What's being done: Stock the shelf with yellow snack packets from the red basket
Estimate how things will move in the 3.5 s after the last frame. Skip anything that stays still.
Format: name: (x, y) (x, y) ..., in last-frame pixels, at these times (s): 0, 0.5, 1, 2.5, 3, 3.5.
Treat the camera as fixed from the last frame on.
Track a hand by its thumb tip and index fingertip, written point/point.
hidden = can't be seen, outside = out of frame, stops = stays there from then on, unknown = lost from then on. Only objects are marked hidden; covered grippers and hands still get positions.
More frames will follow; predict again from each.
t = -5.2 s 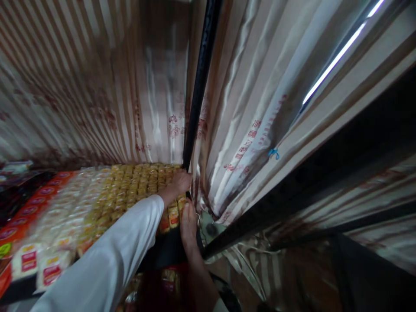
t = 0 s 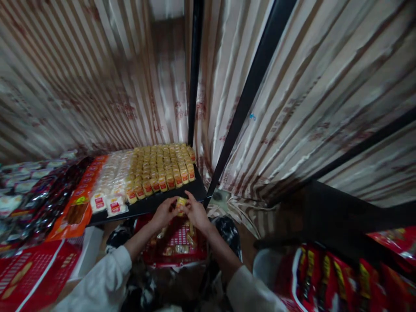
yellow snack packet: (181, 205) (177, 174) (191, 152) hidden hidden (193, 158)
left hand: (179, 210)/(180, 199) (180, 173)/(177, 170) (192, 152)/(191, 145) (196, 157)/(198, 157) (198, 157)/(199, 155) (188, 190)/(194, 191)
right hand: (182, 208)/(183, 192) (188, 177)/(192, 169) (189, 174)/(193, 168) (189, 175)/(192, 168) (187, 177)/(194, 169) (191, 176)/(196, 169)

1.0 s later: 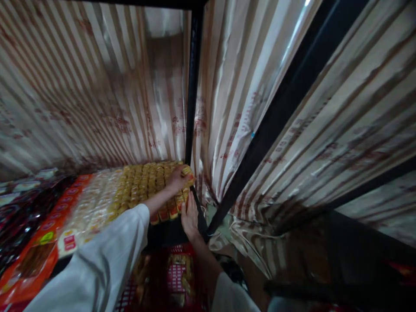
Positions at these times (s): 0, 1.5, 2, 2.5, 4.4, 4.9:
left hand: (188, 176)/(187, 167) (193, 179)/(196, 179) (195, 180)/(197, 177) (183, 229)/(191, 231) unknown

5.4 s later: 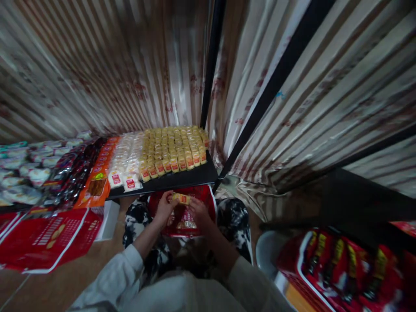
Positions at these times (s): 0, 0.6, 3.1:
yellow snack packet: (181, 199) (184, 177) hidden
left hand: (179, 199)/(175, 192) (180, 174)/(180, 168) (211, 139)/(212, 141)
right hand: (190, 199)/(188, 199) (199, 180)/(198, 176) (214, 150)/(211, 149)

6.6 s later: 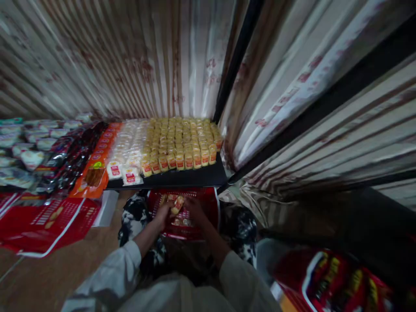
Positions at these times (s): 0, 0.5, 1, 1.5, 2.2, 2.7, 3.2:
yellow snack packet: (177, 205) (186, 203) (196, 167) (219, 143) (222, 144) hidden hidden
right hand: (183, 199)/(181, 198) (188, 194)/(186, 189) (210, 167)/(216, 158) (209, 163)/(214, 154) (208, 163)/(213, 156) (206, 165)/(213, 157) (204, 165)/(211, 156)

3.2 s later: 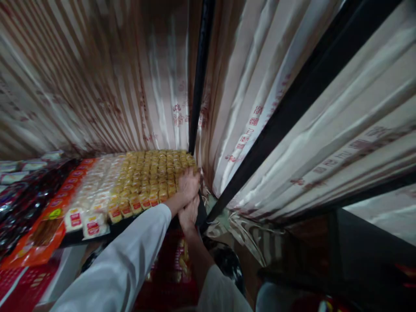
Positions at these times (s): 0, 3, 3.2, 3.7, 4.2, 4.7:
yellow snack packet: hidden (158, 257) (160, 243) (173, 196) (195, 184) (198, 183)
left hand: (197, 179)/(200, 171) (158, 255)/(155, 253) (158, 241)/(156, 237) (170, 193)/(167, 185) (195, 182)/(196, 176) (196, 181)/(199, 179)
right hand: (180, 200)/(188, 189) (160, 256)/(158, 252) (164, 244)/(160, 238) (180, 211)/(183, 195) (187, 210)/(186, 196) (193, 206)/(198, 191)

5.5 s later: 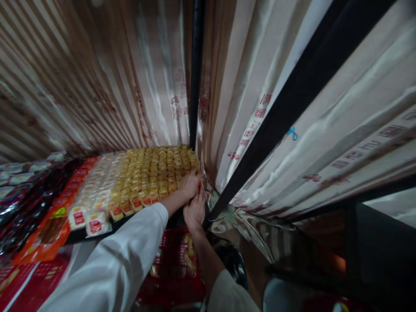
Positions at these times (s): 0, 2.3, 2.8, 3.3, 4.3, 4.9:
yellow snack packet: hidden hidden (162, 246) (165, 253) (190, 198) (200, 187)

